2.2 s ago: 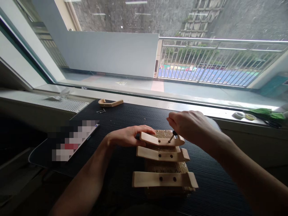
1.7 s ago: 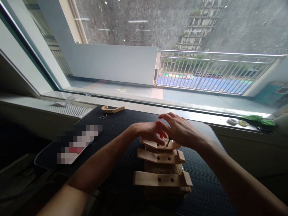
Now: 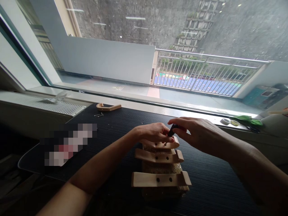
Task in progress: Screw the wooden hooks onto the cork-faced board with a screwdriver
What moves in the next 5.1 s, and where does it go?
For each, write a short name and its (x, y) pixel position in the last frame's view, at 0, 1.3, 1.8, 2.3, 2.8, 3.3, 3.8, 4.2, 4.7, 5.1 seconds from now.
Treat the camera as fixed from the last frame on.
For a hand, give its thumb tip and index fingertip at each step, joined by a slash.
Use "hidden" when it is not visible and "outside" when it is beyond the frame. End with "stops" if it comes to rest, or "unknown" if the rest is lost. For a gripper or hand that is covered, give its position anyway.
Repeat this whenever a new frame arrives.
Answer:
right hand: (175, 129)/(171, 130) (174, 126)/(174, 129) (175, 127)/(177, 134) unknown

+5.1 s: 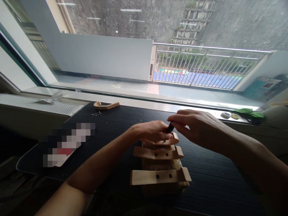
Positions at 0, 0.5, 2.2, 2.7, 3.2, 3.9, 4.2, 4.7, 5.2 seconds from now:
right hand: (174, 125)/(173, 127) (172, 124)/(176, 127) (170, 129)/(171, 128) (168, 124)/(172, 128) (173, 127)/(170, 128) (175, 127)/(175, 130) (169, 125)/(173, 128) (173, 124)/(172, 129) (169, 127)/(173, 131)

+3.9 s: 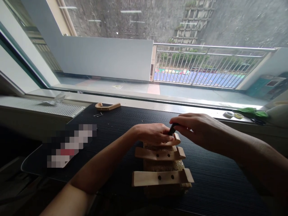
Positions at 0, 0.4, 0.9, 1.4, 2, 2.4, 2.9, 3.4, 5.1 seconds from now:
black-handled screwdriver: (172, 130) (170, 132) (170, 129) (170, 133) (190, 124) (208, 154) (185, 109) (183, 122) hidden
cork-faced board with three wooden hooks: (163, 164) (163, 164) (163, 164) (163, 164) (163, 164) (164, 164) (161, 142) stops
left hand: (174, 140)/(168, 144) (173, 141)/(166, 143) (173, 140)/(165, 143) (173, 141)/(167, 144) (161, 127)/(164, 126) (145, 147)/(150, 133) (132, 142)/(133, 135) (151, 126)/(152, 120) unknown
right hand: (176, 127)/(176, 131) (170, 125)/(174, 129) (174, 124)/(173, 129) (170, 128)/(175, 131) (195, 115)/(197, 123) (223, 166)/(211, 157) (189, 110)/(187, 112) (189, 120)/(186, 122) unknown

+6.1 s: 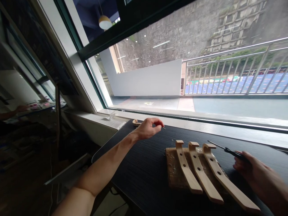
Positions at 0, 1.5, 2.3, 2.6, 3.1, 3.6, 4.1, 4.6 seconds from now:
black-handled screwdriver: (229, 151) (229, 151) (230, 152) (229, 148) (188, 153) (185, 153) (184, 153) (183, 152)
small metal screw: (164, 128) hidden (188, 164) (187, 163) (184, 163) (183, 163) stops
left hand: (161, 126)/(164, 128) (191, 164)/(195, 169) (187, 165)/(191, 166) (185, 164)/(189, 165) (183, 164)/(186, 166) stops
right hand: (239, 153)/(237, 154) (241, 150)/(236, 153) (239, 150)/(236, 153) (242, 142)/(237, 146) (192, 148)/(194, 153) (187, 148)/(190, 152) (186, 148)/(189, 152) (183, 146)/(186, 153)

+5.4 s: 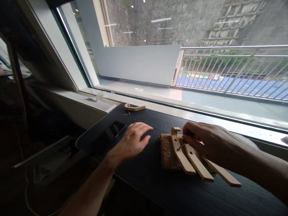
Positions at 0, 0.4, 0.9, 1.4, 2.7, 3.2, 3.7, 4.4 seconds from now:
left hand: (148, 135)/(153, 129) (121, 133)/(126, 127) (181, 151)/(183, 153) (181, 148)/(183, 150) (183, 149)/(182, 152) (182, 149)/(183, 152) (183, 150)/(183, 152) (182, 149)/(183, 150)
right hand: (187, 134)/(189, 139) (183, 132)/(185, 136) (190, 135)/(191, 140) (187, 132)/(192, 136) (188, 132)/(196, 138) (188, 132)/(193, 138) (192, 134)/(191, 138) (188, 131)/(193, 137)

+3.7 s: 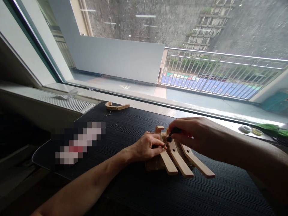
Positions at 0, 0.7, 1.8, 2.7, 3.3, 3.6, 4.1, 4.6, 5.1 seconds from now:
black-handled screwdriver: (170, 137) (171, 137) (174, 134) (169, 137) (168, 136) (167, 138) (168, 136) (169, 132) (166, 138)
right hand: (173, 134)/(173, 138) (169, 131)/(175, 136) (172, 135)/(170, 132) (172, 131)/(178, 137) (172, 134)/(175, 138) (167, 132)/(175, 137) (172, 131)/(177, 137) (170, 130)/(172, 131) (166, 131)/(176, 135)

